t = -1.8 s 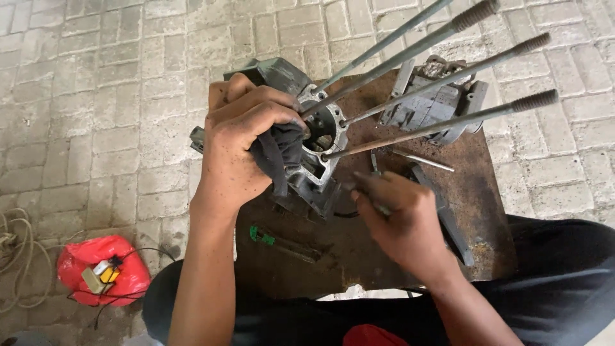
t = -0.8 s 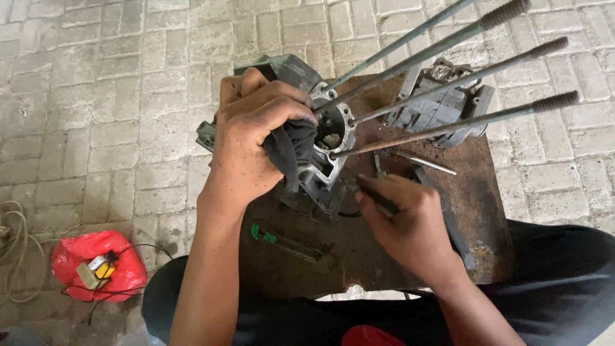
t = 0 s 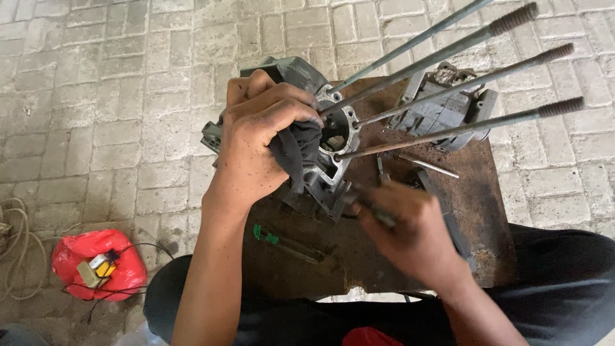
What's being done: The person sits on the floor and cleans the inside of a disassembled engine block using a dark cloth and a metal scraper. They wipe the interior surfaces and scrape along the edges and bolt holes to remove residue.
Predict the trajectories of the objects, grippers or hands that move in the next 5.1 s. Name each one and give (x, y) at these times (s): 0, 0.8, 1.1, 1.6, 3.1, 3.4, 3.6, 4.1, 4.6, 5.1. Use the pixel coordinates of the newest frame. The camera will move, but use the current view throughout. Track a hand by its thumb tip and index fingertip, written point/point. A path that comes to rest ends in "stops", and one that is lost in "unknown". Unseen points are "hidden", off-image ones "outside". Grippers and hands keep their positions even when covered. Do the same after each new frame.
short flat metal blade: (371, 209) (359, 223) (357, 223) (358, 223) (365, 205) stops
long thin metal scraper: (381, 168) (381, 168) (381, 168) (381, 168) (381, 168) (383, 180) (381, 183) (480, 241) (398, 244) (380, 261)
left hand: (324, 138)/(318, 128) (322, 137)/(316, 129) (319, 138)/(313, 130) (319, 139)/(314, 130) (312, 135)/(310, 133) (307, 137)/(306, 131) (309, 134)/(305, 131) (317, 131)/(312, 129) stops
right hand: (361, 208)/(351, 205) (350, 227)/(347, 219) (348, 228)/(346, 216) (347, 226)/(343, 219) (398, 206)/(400, 198) (378, 192)/(386, 185) (376, 197)/(388, 181) (452, 242)/(467, 231) (387, 226)/(356, 220) (357, 248)/(359, 252)

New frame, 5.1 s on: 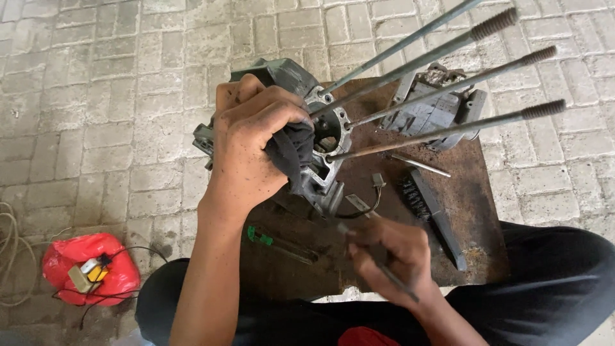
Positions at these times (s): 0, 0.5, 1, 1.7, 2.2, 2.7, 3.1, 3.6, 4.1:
long thin metal scraper: (379, 263) (384, 250) (386, 228) (382, 241) (380, 234) (377, 249) (375, 249) (382, 248) (374, 255)
right hand: (353, 249)/(355, 253) (357, 243)/(358, 243) (363, 224)/(370, 228) (355, 237)/(366, 240) (361, 228)/(366, 224) (353, 240)/(372, 246) (345, 232)/(364, 240) (354, 233)/(371, 241) (351, 236)/(353, 236)

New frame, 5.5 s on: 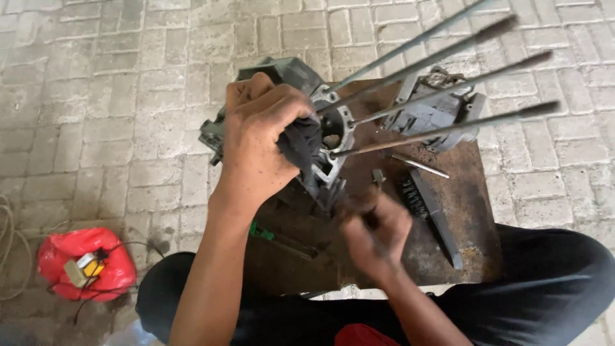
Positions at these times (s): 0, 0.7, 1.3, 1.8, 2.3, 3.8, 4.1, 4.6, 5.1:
dark cloth: (300, 146) (296, 146) (296, 148) (295, 149) (296, 146) (299, 150) (301, 147) (312, 142) (317, 151)
long thin metal scraper: (369, 229) (379, 242) (380, 239) (386, 235) (392, 223) (382, 252) (367, 260) (360, 247) (384, 239)
right hand: (346, 211)/(344, 211) (346, 226)/(354, 233) (348, 229)/(352, 234) (353, 227)/(360, 235) (362, 217)/(360, 213) (352, 235)/(354, 236) (335, 230)/(338, 227) (337, 209)/(343, 208) (352, 208)/(350, 208)

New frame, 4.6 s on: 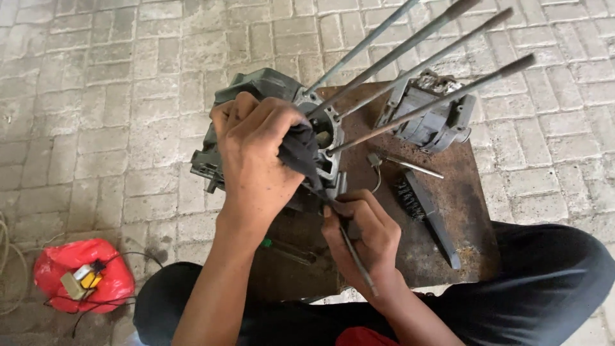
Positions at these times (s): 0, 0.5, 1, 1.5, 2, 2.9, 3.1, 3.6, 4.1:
engine block with four long studs: (282, 142) (283, 145) (281, 142) (290, 143) (293, 142) (292, 139) (291, 138) (294, 141) (290, 154)
dark cloth: (300, 150) (305, 158) (308, 153) (307, 156) (316, 156) (300, 153) (298, 152) (289, 161) (240, 189)
long thin metal scraper: (352, 252) (377, 242) (368, 242) (394, 252) (364, 250) (384, 187) (386, 222) (408, 221) (357, 250)
left hand: (308, 131)/(302, 132) (316, 134)/(307, 137) (314, 134)/(306, 134) (313, 138)/(310, 132) (323, 139)/(317, 134) (306, 140)/(309, 131) (307, 138)/(307, 130) (305, 159)/(311, 137) (285, 175)/(282, 163)
right hand: (328, 215)/(334, 213) (344, 212)/(342, 213) (343, 211)/(343, 206) (362, 227)/(365, 222) (342, 222)/(346, 211) (351, 168)/(356, 168) (350, 204)/(355, 211) (367, 201)/(376, 213) (327, 228)/(347, 213)

